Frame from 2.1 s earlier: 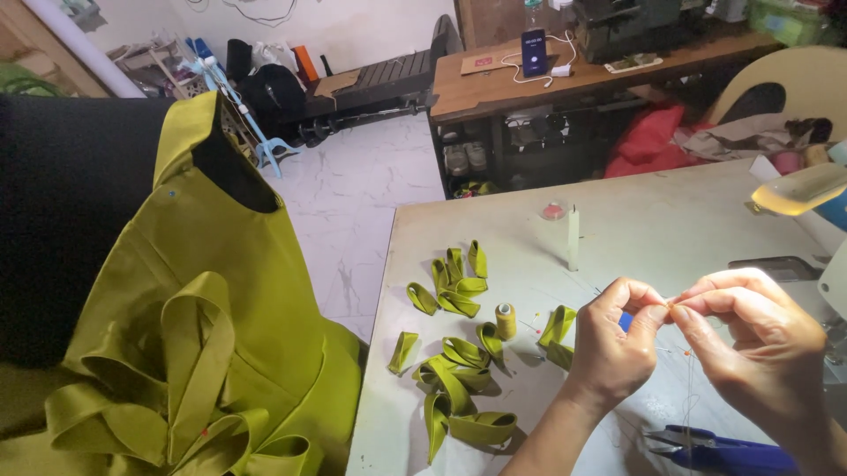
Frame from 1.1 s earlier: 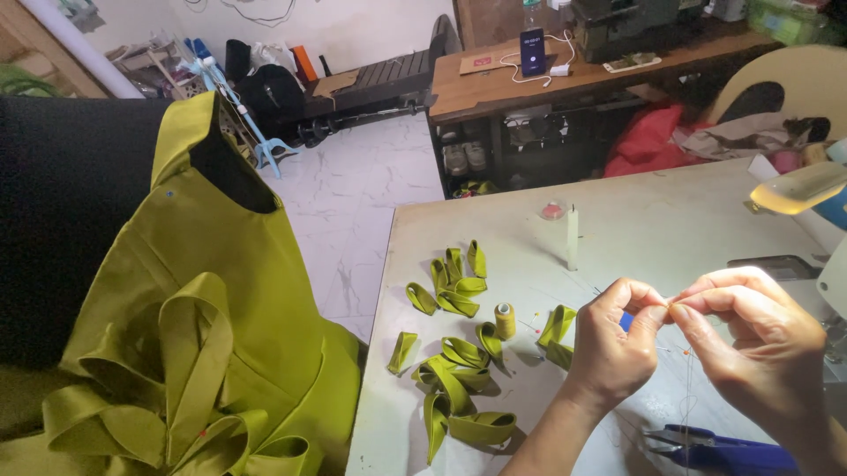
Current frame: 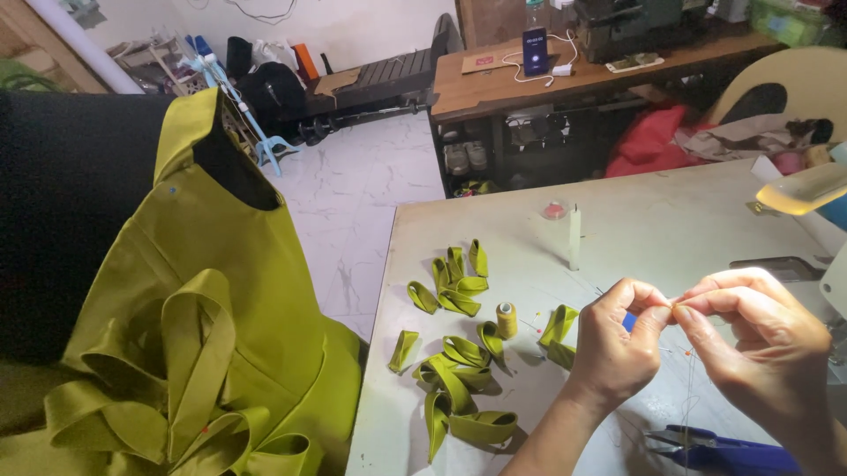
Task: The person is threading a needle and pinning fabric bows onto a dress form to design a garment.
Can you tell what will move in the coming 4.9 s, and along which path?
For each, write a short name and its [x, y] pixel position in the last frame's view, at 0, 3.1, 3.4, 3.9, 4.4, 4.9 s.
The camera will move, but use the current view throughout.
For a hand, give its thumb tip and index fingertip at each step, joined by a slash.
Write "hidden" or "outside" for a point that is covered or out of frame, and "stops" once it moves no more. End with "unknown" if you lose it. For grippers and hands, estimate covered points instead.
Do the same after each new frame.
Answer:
sewing needle: [671, 304] hidden hidden [698, 334] [678, 314] [676, 317]
strand of yellow-green thread: [690, 377] [783, 365] [675, 385] [682, 383] [686, 369] [670, 394]
left hand: [663, 306]/[662, 313] [699, 336]/[698, 333] [687, 334]/[679, 336] [695, 339]/[689, 337] [673, 317]/[665, 324] [669, 320]/[671, 322]
right hand: [681, 305]/[685, 315] outside/[837, 374] [722, 363]/[697, 337] [716, 347]/[708, 322] [716, 293]/[711, 294] [691, 324]/[680, 297]

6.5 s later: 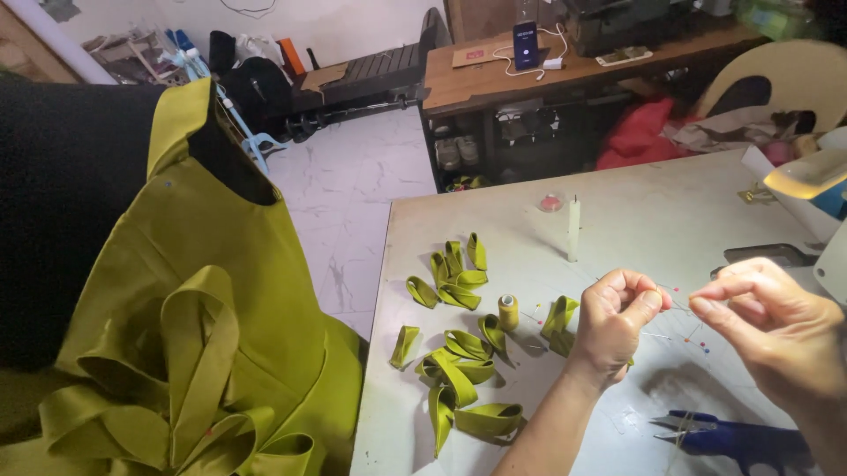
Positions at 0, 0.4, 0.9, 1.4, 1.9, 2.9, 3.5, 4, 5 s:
strand of yellow-green thread: [695, 383] [698, 385] [694, 367] [689, 363] [672, 352] [669, 351] [677, 336] [675, 342] [664, 369]
left hand: [657, 294]/[653, 296] [665, 295]/[661, 299] [663, 295]/[662, 300] [662, 295]/[660, 301] [661, 297]/[661, 303] [665, 297]/[662, 303] [663, 288]/[663, 293] [663, 293]/[664, 299] [637, 289]/[642, 291]
right hand: [696, 305]/[705, 305] [687, 294]/[694, 293] [681, 292]/[688, 295] [682, 289]/[686, 298] [682, 290]/[686, 299] [676, 292]/[683, 298] [689, 293]/[692, 298] [678, 303]/[684, 310] [677, 310]/[666, 306]

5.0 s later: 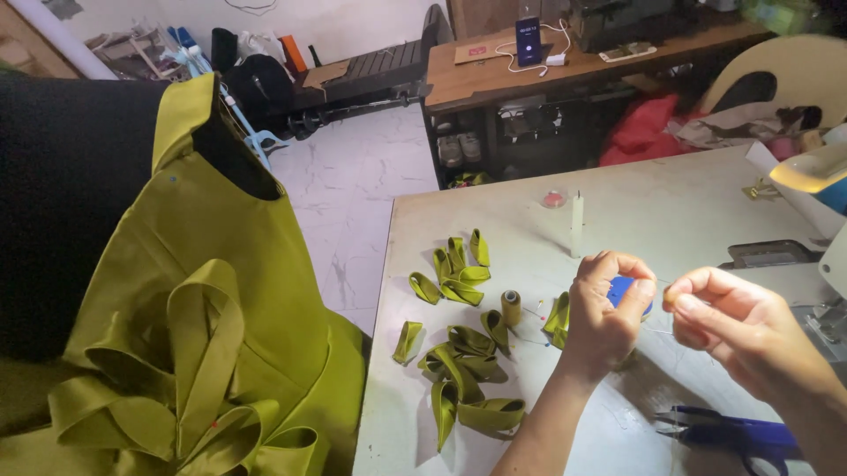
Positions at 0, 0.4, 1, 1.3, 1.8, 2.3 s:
sewing needle: [663, 294] [676, 294] [684, 296] [686, 307] [648, 335] [569, 381]
strand of yellow-green thread: [670, 364] [687, 372] [699, 384] [697, 388] [692, 406] outside
left hand: [643, 283]/[648, 285] [666, 292]/[668, 295] [676, 303]/[681, 288] [683, 314]/[691, 304] [633, 331]/[639, 341] [519, 418]/[524, 428]
right hand: [683, 304]/[672, 301] [685, 305]/[689, 303] [692, 303]/[695, 308] [690, 317]/[694, 322] [655, 340]/[657, 344] [598, 370]/[602, 356]

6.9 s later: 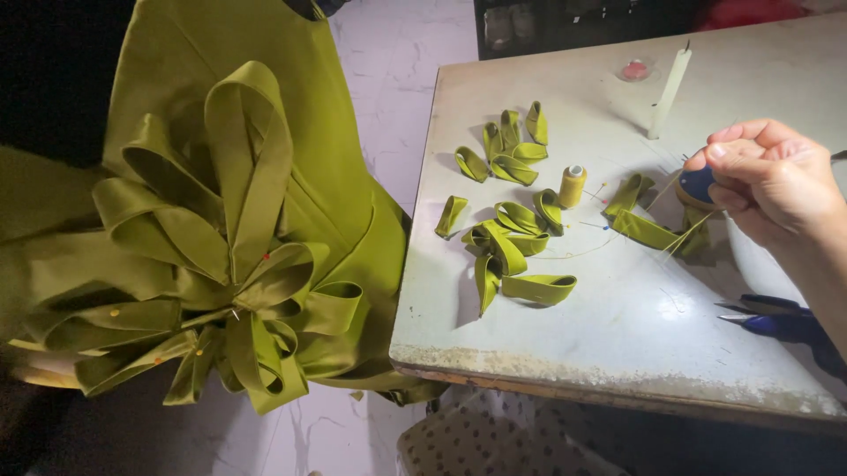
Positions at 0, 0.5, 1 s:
sewing needle: [692, 157] [729, 129] [690, 165]
strand of yellow-green thread: [686, 234] [702, 223] [696, 226]
right hand: [705, 150]/[721, 143] [743, 120]/[771, 108] [712, 145]/[737, 132]

